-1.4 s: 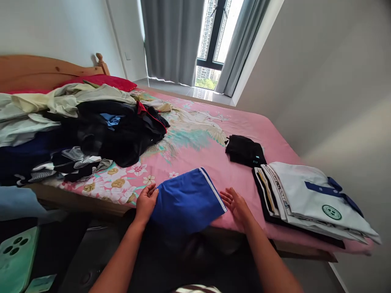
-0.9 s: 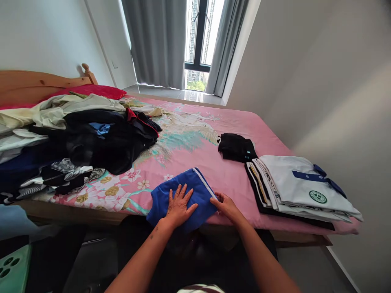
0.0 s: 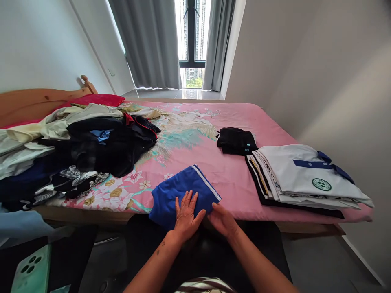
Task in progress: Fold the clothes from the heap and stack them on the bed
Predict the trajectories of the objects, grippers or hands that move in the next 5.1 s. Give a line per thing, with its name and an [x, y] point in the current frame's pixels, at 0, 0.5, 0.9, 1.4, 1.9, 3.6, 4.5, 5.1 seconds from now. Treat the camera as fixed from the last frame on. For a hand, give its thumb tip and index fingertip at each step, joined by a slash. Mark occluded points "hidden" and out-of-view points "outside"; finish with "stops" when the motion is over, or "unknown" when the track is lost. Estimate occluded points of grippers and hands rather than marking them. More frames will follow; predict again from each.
blue shorts with white stripe: [183, 196] [185, 201] [180, 202] [182, 201] [180, 200] [236, 128] stops
left hand: [204, 211]/[199, 193] [161, 195]/[159, 186] [154, 206]/[156, 192] [155, 191]/[158, 184] [153, 194]/[154, 190] [172, 174]/[168, 171] stops
right hand: [212, 201]/[206, 194] [205, 196]/[203, 191] [198, 203]/[202, 193] [203, 198]/[200, 195] [197, 203]/[197, 196] [246, 137]/[244, 136] [247, 135]/[247, 134] [240, 137]/[240, 135]

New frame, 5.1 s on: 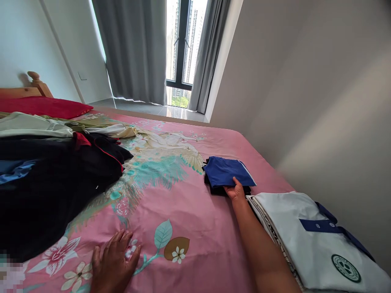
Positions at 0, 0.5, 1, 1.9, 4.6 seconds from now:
left hand: [133, 247]/[129, 233] [134, 261]/[129, 246] [122, 265]/[121, 249] outside outside

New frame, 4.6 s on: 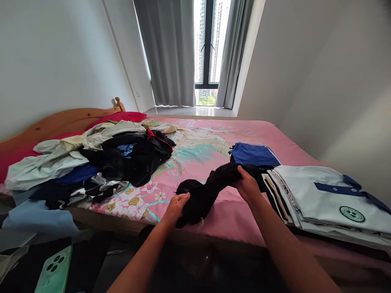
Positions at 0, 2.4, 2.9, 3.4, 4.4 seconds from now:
black shorts: [206, 193] hidden [251, 249] [225, 215] [229, 204]

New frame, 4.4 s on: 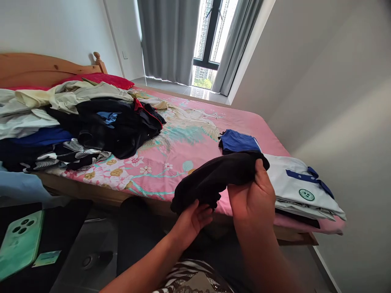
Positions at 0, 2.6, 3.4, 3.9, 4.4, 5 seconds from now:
black shorts: [215, 177] [198, 188] [207, 195] [203, 193] [209, 193] [214, 203]
left hand: [198, 200]/[204, 202] [198, 205]/[201, 197] [174, 201]/[182, 192] [200, 220]/[199, 227] [201, 193]/[202, 187] [193, 228]/[186, 216]
right hand: [258, 158]/[251, 153] [205, 216]/[209, 187] [228, 204]/[228, 193] [220, 203]/[220, 193] [246, 199]/[248, 188] [250, 202]/[250, 190]

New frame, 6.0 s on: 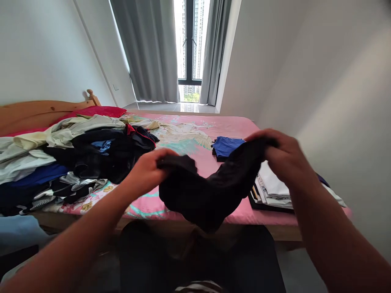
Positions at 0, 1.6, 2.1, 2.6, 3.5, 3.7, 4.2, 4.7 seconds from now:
black shorts: [208, 194] [181, 190] [178, 173] [172, 173] [180, 184] stops
left hand: [165, 165]/[168, 153] [144, 172]/[138, 180] [102, 147]/[110, 152] [128, 131]/[117, 132] [165, 231]/[165, 215] [164, 234]/[164, 223] [169, 227]/[179, 215] [173, 219]/[177, 210]
right hand: [267, 150]/[252, 140] [216, 149]/[228, 159] [233, 129]/[233, 137] [207, 131]/[207, 130] [232, 198]/[230, 187] [230, 201]/[228, 190] [228, 201]/[224, 191] [227, 197]/[218, 189]

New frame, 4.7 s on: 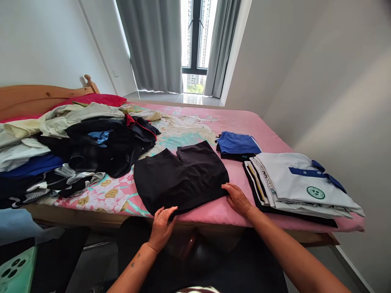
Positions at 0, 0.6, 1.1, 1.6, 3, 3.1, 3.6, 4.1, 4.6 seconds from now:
black shorts: [181, 178] [184, 182] [182, 183] [184, 195] [191, 194] [190, 191] [212, 182] [207, 184] [210, 193]
left hand: [173, 217]/[178, 208] [158, 201]/[159, 205] [156, 191]/[157, 195] [158, 243]/[170, 235] [164, 238]/[179, 230] [165, 233]/[180, 226] [207, 208]/[220, 214] [208, 225]/[221, 233] [199, 207]/[206, 203]
right hand: [232, 196]/[222, 187] [232, 195]/[230, 193] [221, 185]/[219, 183] [240, 222]/[231, 216] [209, 224]/[202, 229] [208, 221]/[206, 225] [219, 233]/[217, 224] [237, 237]/[221, 222] [247, 214]/[235, 193]

